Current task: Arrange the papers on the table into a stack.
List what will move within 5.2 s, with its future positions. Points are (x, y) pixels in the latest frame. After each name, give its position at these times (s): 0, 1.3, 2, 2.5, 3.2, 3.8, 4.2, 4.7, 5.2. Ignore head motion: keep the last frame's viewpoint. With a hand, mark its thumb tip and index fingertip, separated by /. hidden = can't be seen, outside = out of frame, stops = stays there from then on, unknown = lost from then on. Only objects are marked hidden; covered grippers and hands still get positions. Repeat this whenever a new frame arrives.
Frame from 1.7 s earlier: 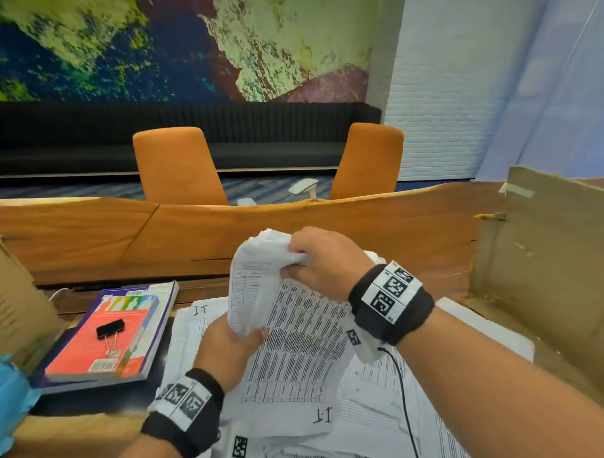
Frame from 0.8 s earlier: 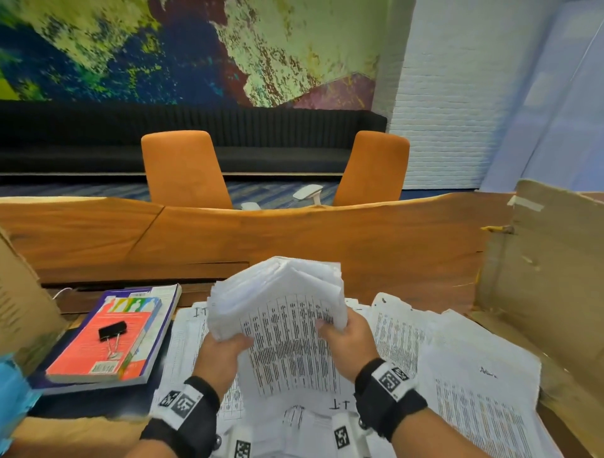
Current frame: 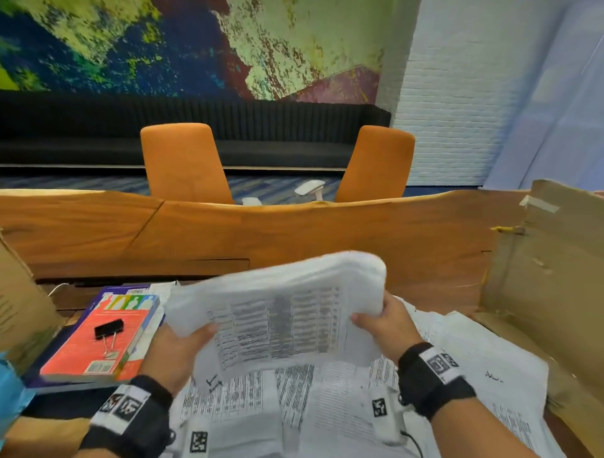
stack of printed papers: (278, 319) (274, 312) (226, 364) (232, 359) (229, 361) (272, 306) (293, 340) (253, 349) (218, 343)
printed sheets marked Admin: (495, 387) (495, 387) (484, 416) (486, 416) (466, 411) (328, 352) (309, 349) hidden hidden
printed sheets marked H.R: (401, 353) (401, 353) (401, 353) (401, 353) (401, 353) (401, 353) (401, 353) (401, 353) (388, 364)
left hand: (216, 327)/(213, 308) (225, 327)/(217, 315) (201, 363)/(198, 344) (206, 362)/(203, 346) (204, 359)/(203, 343) (260, 329)/(268, 327) (271, 340)/(266, 327) (210, 351)/(209, 344) (182, 348)/(178, 339)
right hand: (353, 318)/(355, 299) (320, 301)/(326, 305) (453, 384)/(454, 343) (473, 352)/(467, 338) (446, 342)/(439, 331) (311, 266)/(303, 263) (300, 264)/(294, 263) (363, 305)/(366, 283) (387, 349)/(399, 309)

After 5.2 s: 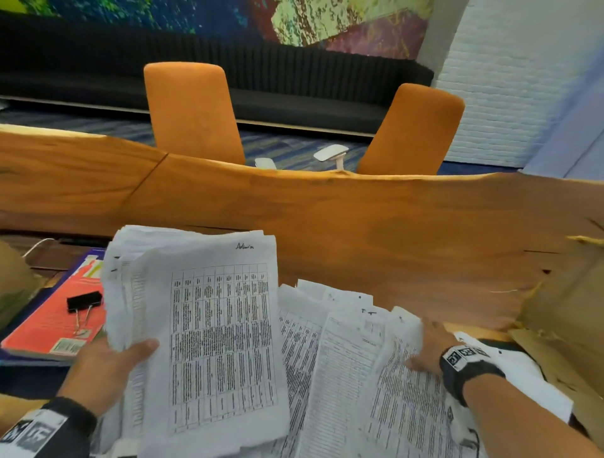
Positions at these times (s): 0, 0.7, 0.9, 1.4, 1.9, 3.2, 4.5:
stack of printed papers: (200, 340) (170, 348) (151, 352) (128, 345) (134, 338) (273, 391) (265, 340)
printed sheets marked H.R: (406, 397) (384, 425) (369, 438) (312, 401) (332, 407) (286, 423) hidden
left hand: (155, 344)/(152, 331) (123, 353)/(121, 340) (97, 362)/(94, 347) (78, 362)/(76, 351) (83, 345)/(80, 335) (219, 356)/(221, 338) (178, 342)/(181, 325)
right hand: (401, 361)/(421, 314) (370, 359)/(369, 346) (358, 368)/(358, 361) (326, 328)/(324, 317) (349, 337)/(349, 333) (379, 286)/(416, 249) (391, 365)/(393, 333)

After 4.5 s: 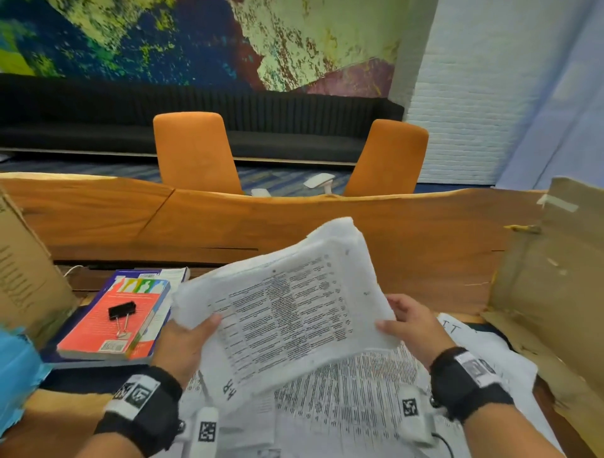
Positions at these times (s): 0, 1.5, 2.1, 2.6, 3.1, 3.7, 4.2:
stack of printed papers: (283, 312) (293, 301) (287, 308) (289, 325) (294, 329) (232, 336) (223, 342)
printed sheets marked IT: (505, 368) (505, 368) (505, 368) (505, 368) (505, 368) (462, 396) (410, 371)
left hand: (219, 316)/(220, 304) (196, 323)/(198, 316) (248, 311)/(248, 282) (253, 338)/(261, 321) (261, 330)/(258, 324) (210, 348)/(210, 330) (202, 354)/(198, 339)
right hand: (378, 325)/(378, 302) (330, 278)/(336, 281) (331, 301)/(337, 284) (325, 333)/(318, 316) (328, 327)/(330, 322) (450, 349)/(462, 329) (383, 326)/(375, 306)

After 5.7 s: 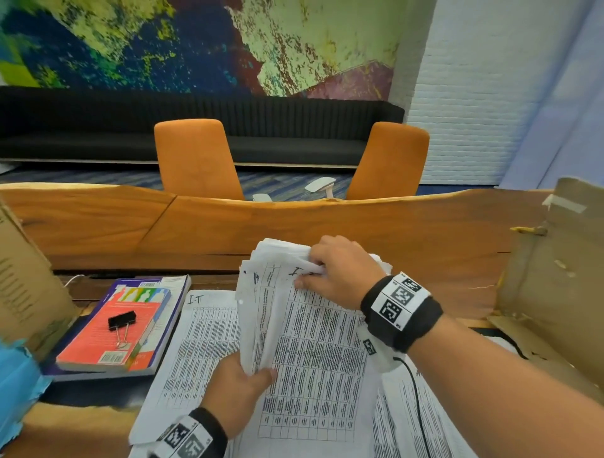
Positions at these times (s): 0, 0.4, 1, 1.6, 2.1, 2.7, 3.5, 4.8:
stack of printed papers: (310, 349) (308, 360) hidden hidden (349, 381) (354, 333) (307, 351) (323, 288)
printed sheets marked IT: (196, 359) (196, 359) hidden hidden (212, 398) (277, 367) (293, 360) hidden
left hand: (277, 371)/(272, 364) (283, 384)/(264, 372) unknown
right hand: (292, 281)/(312, 271) (329, 372)/(333, 361) unknown

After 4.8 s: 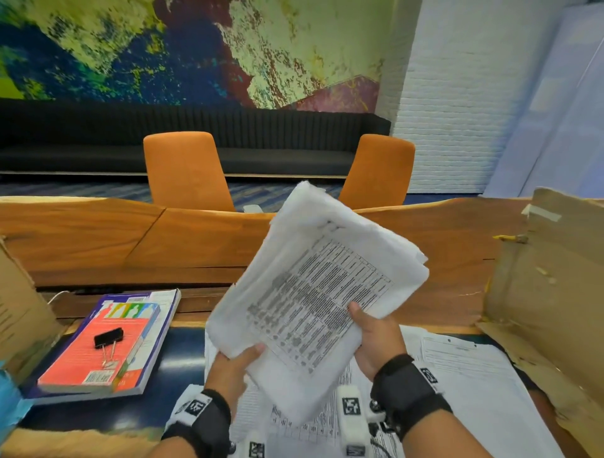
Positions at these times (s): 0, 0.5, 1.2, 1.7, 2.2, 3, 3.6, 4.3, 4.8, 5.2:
stack of printed papers: (314, 300) (294, 329) (281, 367) (283, 331) (276, 300) (226, 405) (225, 423) (220, 430) (221, 431) (225, 427)
printed sheet marked HR: hidden hidden hidden hidden hidden (317, 391) (325, 405) outside outside (431, 443)
printed sheets marked ADMIN: hidden hidden hidden hidden (390, 405) (390, 405) (390, 405) (390, 405) (413, 424) (375, 424)
left hand: (273, 349)/(255, 338) (231, 329)/(222, 311) (222, 384)/(224, 362) (208, 347)/(205, 335) (259, 323)/(253, 302) (197, 409)/(199, 400) (193, 426)/(191, 421) (196, 423)/(186, 419) (198, 422)/(188, 418) (196, 428)/(191, 421)
right hand: (344, 301)/(350, 293) (365, 327)/(365, 309) (292, 361)/(280, 297) (306, 305)/(314, 305) (309, 321)/(313, 307) (301, 333)/(312, 316) (334, 335)/(329, 338) (479, 389)/(470, 392) (430, 403)/(420, 385) (381, 366)/(386, 365)

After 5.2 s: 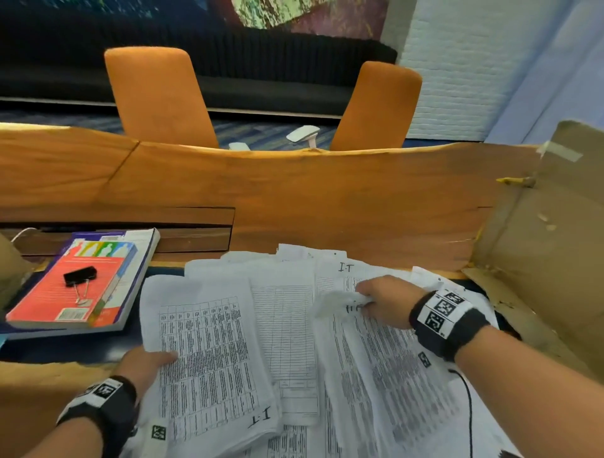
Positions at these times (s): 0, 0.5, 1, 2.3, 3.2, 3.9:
stack of printed papers: (206, 361) (241, 317) (264, 322) (273, 261) (262, 309) (245, 276)
printed sheet marked HR: (406, 378) (282, 333) (270, 327) hidden hidden hidden
left hand: (175, 362)/(171, 356) (196, 316)/(200, 317) (226, 314)/(222, 299) (216, 315)/(218, 302) (189, 335)/(196, 310) (179, 296)/(160, 281)
right hand: (364, 308)/(369, 307) (251, 249)/(246, 238) (276, 224)/(279, 203) (304, 278)/(302, 264) (346, 281)/(340, 230) (285, 259)/(292, 265)

